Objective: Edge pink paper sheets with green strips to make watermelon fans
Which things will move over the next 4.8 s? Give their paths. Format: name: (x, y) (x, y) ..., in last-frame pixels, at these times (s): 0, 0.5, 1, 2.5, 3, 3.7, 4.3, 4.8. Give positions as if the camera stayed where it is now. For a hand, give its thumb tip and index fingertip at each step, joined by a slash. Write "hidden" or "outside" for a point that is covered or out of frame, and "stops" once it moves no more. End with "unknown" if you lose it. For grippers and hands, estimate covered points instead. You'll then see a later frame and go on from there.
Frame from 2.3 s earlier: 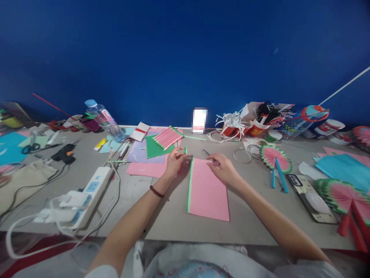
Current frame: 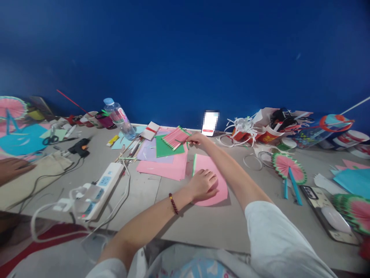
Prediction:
pink paper sheet with green edge: (210, 181) (210, 181) (210, 183) (214, 188) (218, 192) stops
thin white tape roll: (253, 162) (253, 162) (253, 162) (253, 162) (252, 162) (235, 164) (216, 164) (227, 159)
left hand: (218, 191)/(217, 180) (218, 190)/(216, 179) (218, 191)/(215, 182) (222, 201)/(218, 181) (226, 205)/(220, 180) (229, 205)/(233, 195) (231, 214)/(235, 201) (229, 208)/(235, 197)

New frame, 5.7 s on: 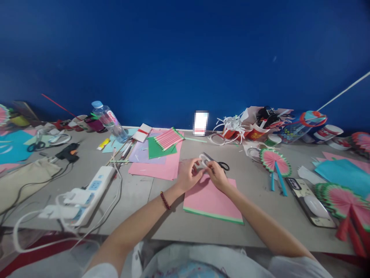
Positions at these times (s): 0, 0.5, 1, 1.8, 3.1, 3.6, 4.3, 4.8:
black-handled scissors: (219, 164) (219, 164) (219, 164) (223, 164) (209, 150) stops
thin white tape roll: (204, 161) (205, 160) (207, 158) (216, 156) (211, 157) (209, 159) (205, 162) (208, 161)
left hand: (205, 169)/(202, 161) (202, 167)/(203, 159) (203, 168)/(204, 163) (205, 169)/(212, 164) (204, 168)/(205, 162) (204, 168)/(202, 168) (200, 166)/(200, 164) (199, 166)/(203, 162)
right hand: (207, 167)/(208, 169) (205, 168)/(203, 165) (206, 167)/(203, 163) (212, 166)/(211, 162) (207, 166)/(205, 165) (205, 167)/(202, 166) (205, 168)/(201, 167) (207, 166)/(205, 161)

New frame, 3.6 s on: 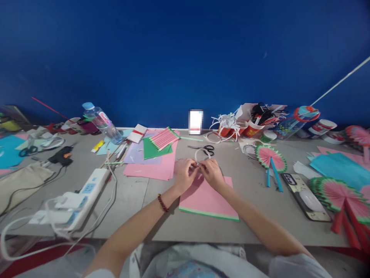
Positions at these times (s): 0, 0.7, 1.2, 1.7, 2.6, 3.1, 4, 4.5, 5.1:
pink paper sheet with green edge: (208, 195) (208, 195) (208, 195) (208, 195) (219, 197) (209, 186) (207, 175) (208, 173) (206, 170)
thin white tape roll: (202, 158) (199, 161) (202, 160) (202, 160) (211, 156) (213, 156) (213, 179) (212, 183) (208, 189)
left hand: (198, 167)/(197, 167) (194, 165)/(195, 164) (194, 165)/(197, 161) (189, 163)/(192, 157) (215, 205)/(224, 201) (210, 193)/(213, 186) (195, 186)/(197, 179) (190, 184)/(199, 180) (192, 181)/(197, 179)
right hand: (200, 166)/(198, 166) (200, 168)/(196, 166) (202, 166)/(200, 160) (200, 165)/(198, 163) (213, 154)/(212, 155) (212, 159)/(212, 160) (206, 179)/(206, 182) (206, 184)/(205, 186) (195, 187)/(198, 189)

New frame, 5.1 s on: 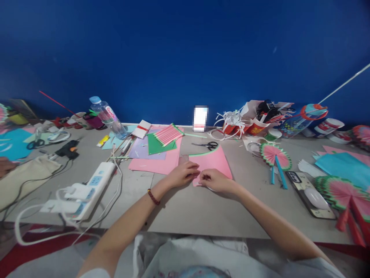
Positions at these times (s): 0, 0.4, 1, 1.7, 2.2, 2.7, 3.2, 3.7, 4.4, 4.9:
left hand: (197, 176)/(201, 174) (196, 176)/(201, 175) (196, 177)/(200, 175) (196, 177)/(200, 176) (196, 177)/(200, 176) (195, 177)/(200, 176) (195, 176)/(200, 175) (193, 181)/(200, 171) stops

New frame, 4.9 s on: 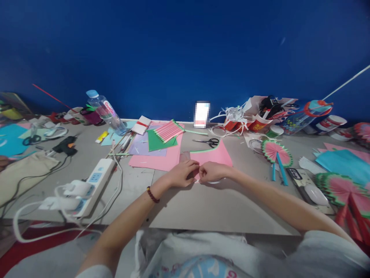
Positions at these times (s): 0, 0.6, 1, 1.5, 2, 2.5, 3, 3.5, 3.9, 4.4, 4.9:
thin white tape roll: (214, 178) (220, 178) (219, 179) (219, 182) (219, 182) (220, 183) (220, 184) (212, 197) (212, 197) (211, 197) (218, 191)
left hand: (194, 180)/(201, 170) (195, 181)/(202, 169) (196, 180)/(202, 170) (195, 180)/(203, 170) (198, 180)/(203, 170) (203, 181)/(202, 171) stops
right hand: (202, 183)/(204, 181) (208, 181)/(209, 182) (208, 180)/(208, 181) (208, 181)/(208, 182) (208, 181)/(208, 181) (208, 181)/(208, 181) (208, 181)/(211, 181) (209, 181)/(212, 181) (225, 176)/(223, 171) (217, 189)/(216, 184) (223, 181)/(223, 183)

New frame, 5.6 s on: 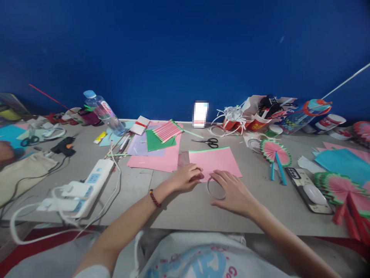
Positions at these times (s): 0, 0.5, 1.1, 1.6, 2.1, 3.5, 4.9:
pink paper sheet with green edge: (214, 164) (214, 163) (213, 161) (213, 161) (212, 161) (212, 161) (195, 163)
thin white tape roll: (217, 188) (218, 187) (217, 180) (215, 178) (214, 178) (213, 177) (216, 167)
right hand: (214, 198)/(210, 177) (215, 191)/(210, 179) (207, 178)/(216, 183) (204, 176)/(217, 182) (202, 177)/(216, 181) (203, 175)/(215, 179) (223, 141)/(219, 140)

